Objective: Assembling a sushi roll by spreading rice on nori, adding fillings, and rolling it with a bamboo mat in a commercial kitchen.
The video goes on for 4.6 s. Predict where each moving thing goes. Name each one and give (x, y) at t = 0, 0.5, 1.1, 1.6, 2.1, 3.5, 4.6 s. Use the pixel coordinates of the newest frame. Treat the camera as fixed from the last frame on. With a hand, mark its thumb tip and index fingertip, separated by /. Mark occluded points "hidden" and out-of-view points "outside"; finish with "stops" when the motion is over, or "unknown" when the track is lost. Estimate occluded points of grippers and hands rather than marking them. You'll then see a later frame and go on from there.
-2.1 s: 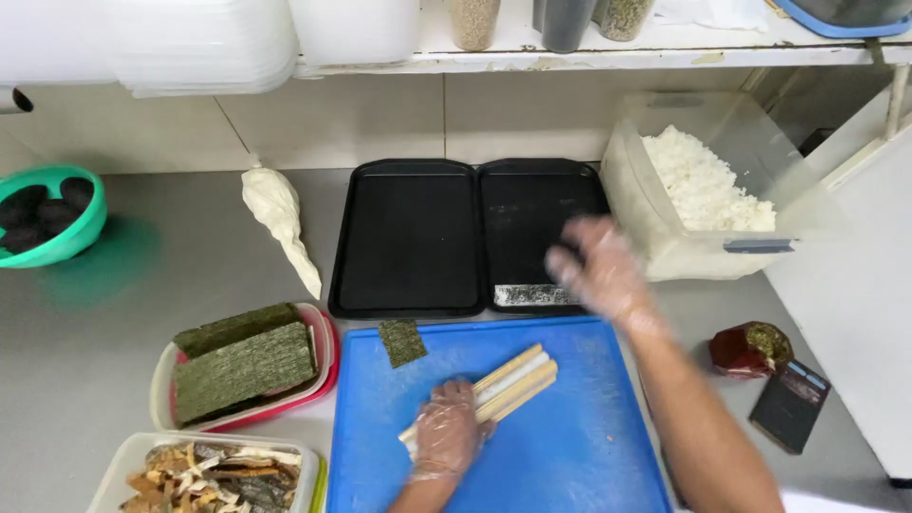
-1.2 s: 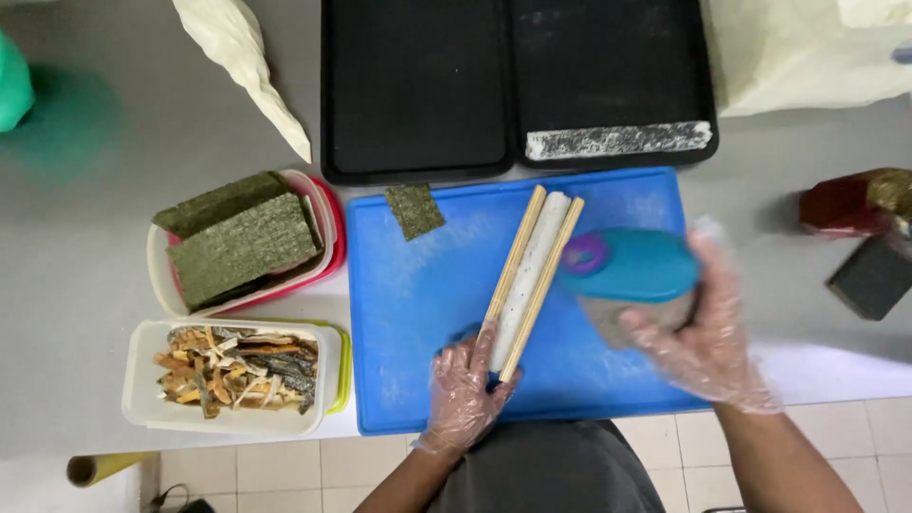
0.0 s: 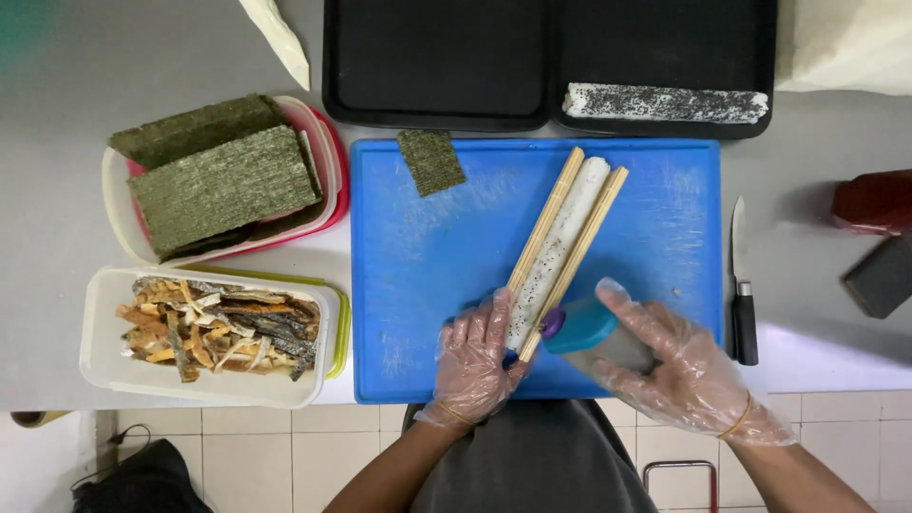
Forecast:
bamboo rolling mat: (567, 259) (560, 255) (557, 257) (540, 260) (543, 251) (526, 323) (535, 287)
rice-covered sushi roll with mixed sesame: (557, 252) (552, 249) (553, 247) (537, 255) (541, 238) (522, 278) (666, 56)
sesame shaker with blue lid: (598, 339) (650, 276) (673, 227) outside hidden hidden hidden
left hand: (529, 359)/(501, 291) (521, 352)/(535, 318) (519, 358)/(531, 310) (528, 341)/(482, 280) (503, 317)/(477, 274) (485, 230)/(481, 241) (610, 74)/(621, 45)
right hand: (606, 357)/(611, 293) (641, 285)/(632, 238) (660, 248)/(698, 162) outside unknown

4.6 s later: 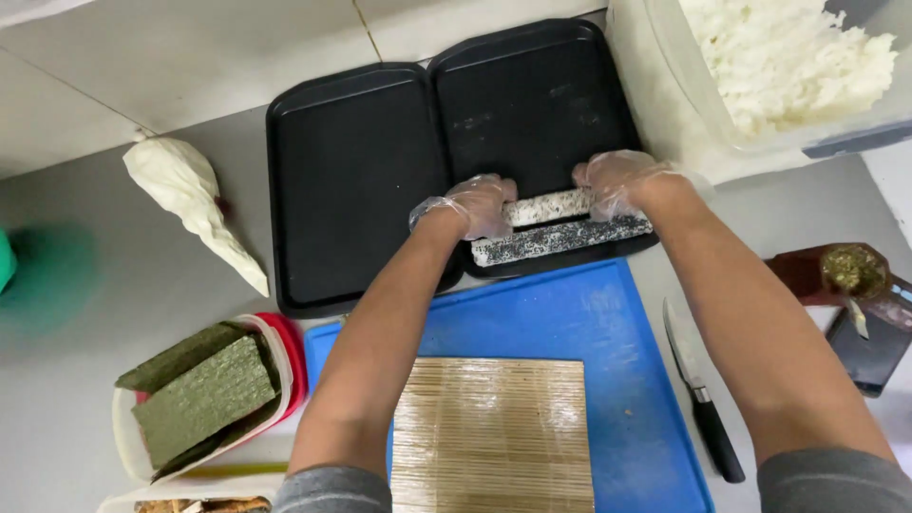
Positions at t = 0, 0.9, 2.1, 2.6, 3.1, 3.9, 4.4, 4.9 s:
bamboo rolling mat: (492, 436) (499, 440) (488, 460) stops
nori sheet: (205, 399) (205, 399) (231, 378) (225, 386) (207, 405) hidden hidden (206, 408)
left hand: (507, 233)/(514, 204) (446, 467)/(422, 442) (234, 395)/(202, 359) (223, 405)/(191, 364) (150, 427)/(176, 401) outside/(423, 476) (377, 482)/(382, 470) (155, 412)/(130, 381)
right hand: (596, 213)/(591, 187) (500, 462)/(503, 422) (490, 469)/(490, 424) (485, 472)/(486, 429) (488, 470)/(488, 427) (456, 472)/(452, 450) (469, 443)/(471, 428) (431, 508)/(422, 474)

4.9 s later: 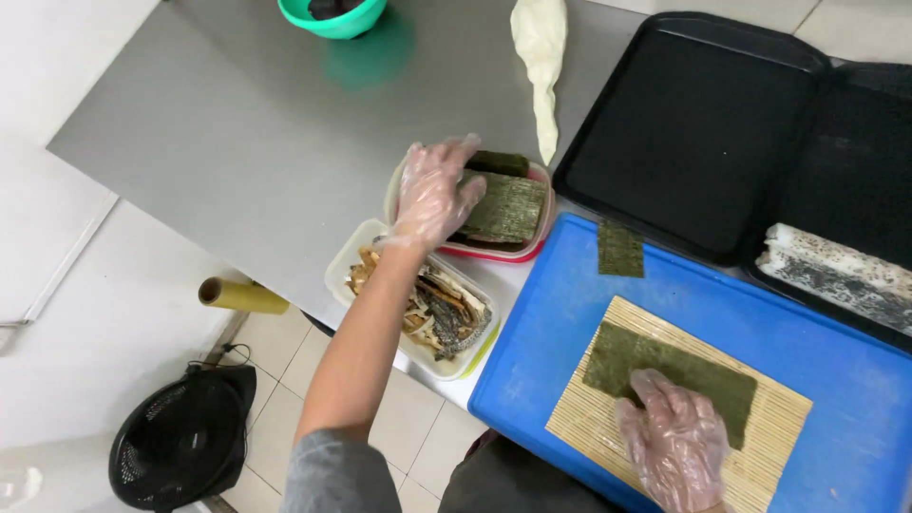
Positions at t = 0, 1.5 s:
nori sheet: (670, 382) (641, 393)
nori sheet: (492, 207) (461, 211)
clear container of salmon skin: (413, 301) (401, 325)
yellow-green container lid: (482, 351) (430, 315)
left hand: (475, 181)/(474, 146) (387, 350)/(366, 363)
right hand: (613, 411)/(625, 381) (478, 355)/(508, 323)

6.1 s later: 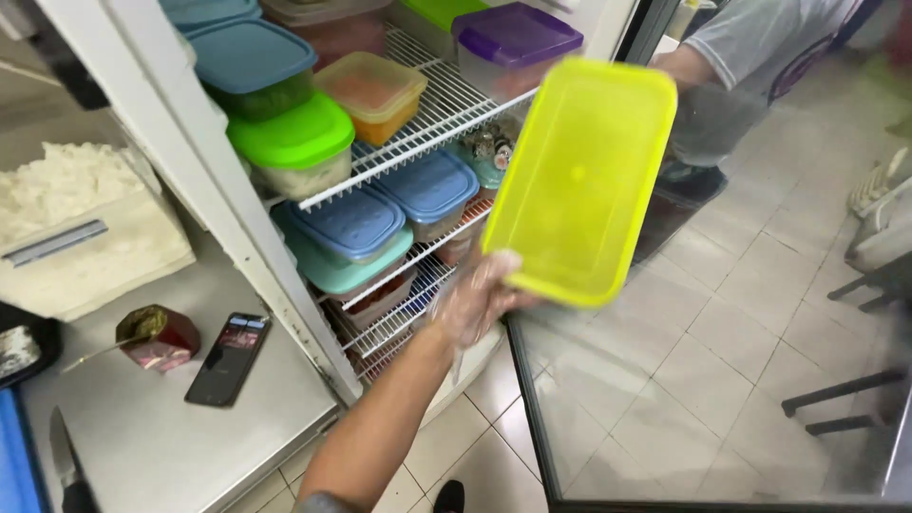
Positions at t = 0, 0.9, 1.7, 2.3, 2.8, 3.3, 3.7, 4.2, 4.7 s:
small container with blue lid: (346, 221) (346, 221) (434, 169) (436, 145) stops
teal container lid: (342, 264) (342, 264) (342, 264) (360, 247) (363, 243) (339, 242) (332, 248) (349, 249) (354, 255)
red and white crab stick: hidden hidden hidden hidden hidden hidden hidden (408, 264) (490, 202)
left hand: (523, 249)/(521, 220) (529, 137)/(523, 105) (424, 353)/(423, 348) (415, 258)/(372, 235) (412, 259)/(371, 231) (358, 245)/(338, 232) (346, 253)/(327, 239) (382, 259)/(366, 240) (402, 279)/(378, 239)

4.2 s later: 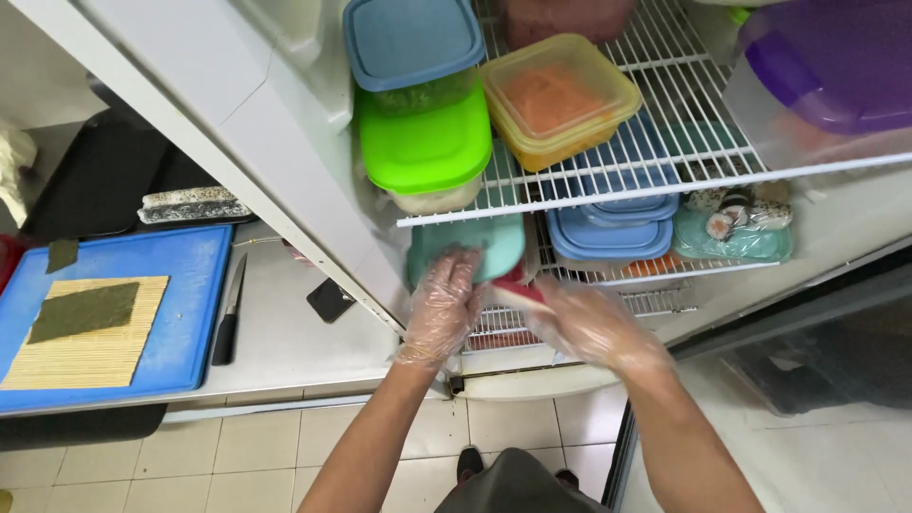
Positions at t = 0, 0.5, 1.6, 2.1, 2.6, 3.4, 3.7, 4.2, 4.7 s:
bamboo rolling mat: (88, 332) (88, 332) (88, 332) (88, 332) (88, 332) (88, 332) (80, 335) (71, 323) (66, 323)
nori sheet: (84, 311) (84, 311) (84, 311) (84, 311) (84, 311) (84, 311) (89, 312) (109, 320) (116, 333)
small container with blue lid: (624, 178) (624, 178) (467, 235) (393, 275) (393, 275) hidden hidden hidden hidden
teal container lid: (466, 249) (476, 252) (461, 280) (461, 280) (461, 280) hidden hidden hidden hidden
red and white crab stick: (519, 295) (666, 269) (521, 293) outside outside (196, 307) stops
left hand: (490, 278)/(483, 252) (506, 305)/(506, 248) (412, 481)/(418, 465) (182, 512)/outside outside (55, 410)/(73, 402) outside (13, 318)/(4, 303) (30, 331)/(25, 317)
right hand: (527, 312)/(532, 313) (618, 310)/(631, 293) (504, 303)/(501, 271) outside outside (157, 300)/(185, 269) (82, 324)/(87, 299) (48, 333)/(68, 302) (60, 340)/(77, 307)

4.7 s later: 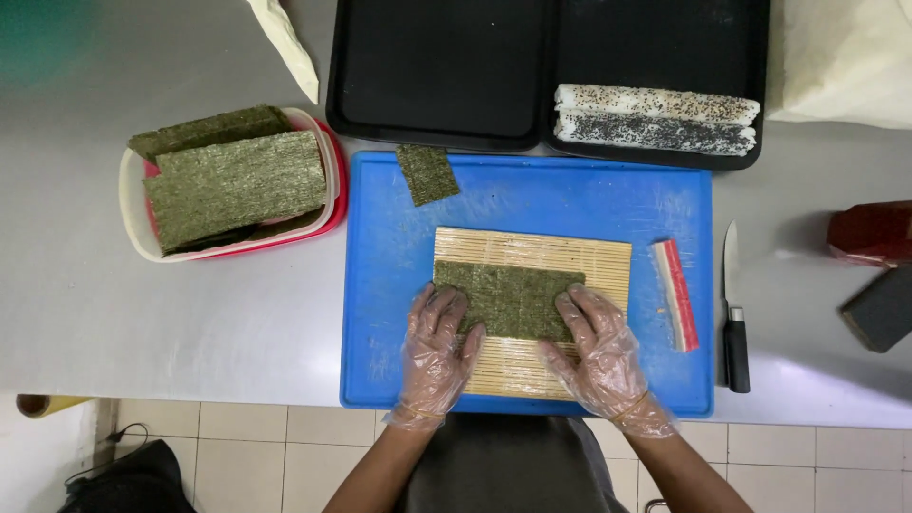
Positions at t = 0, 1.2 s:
left hand: (483, 322)/(468, 300) (577, 322)/(563, 256)
right hand: (535, 343)/(557, 297) (609, 317)/(620, 293)

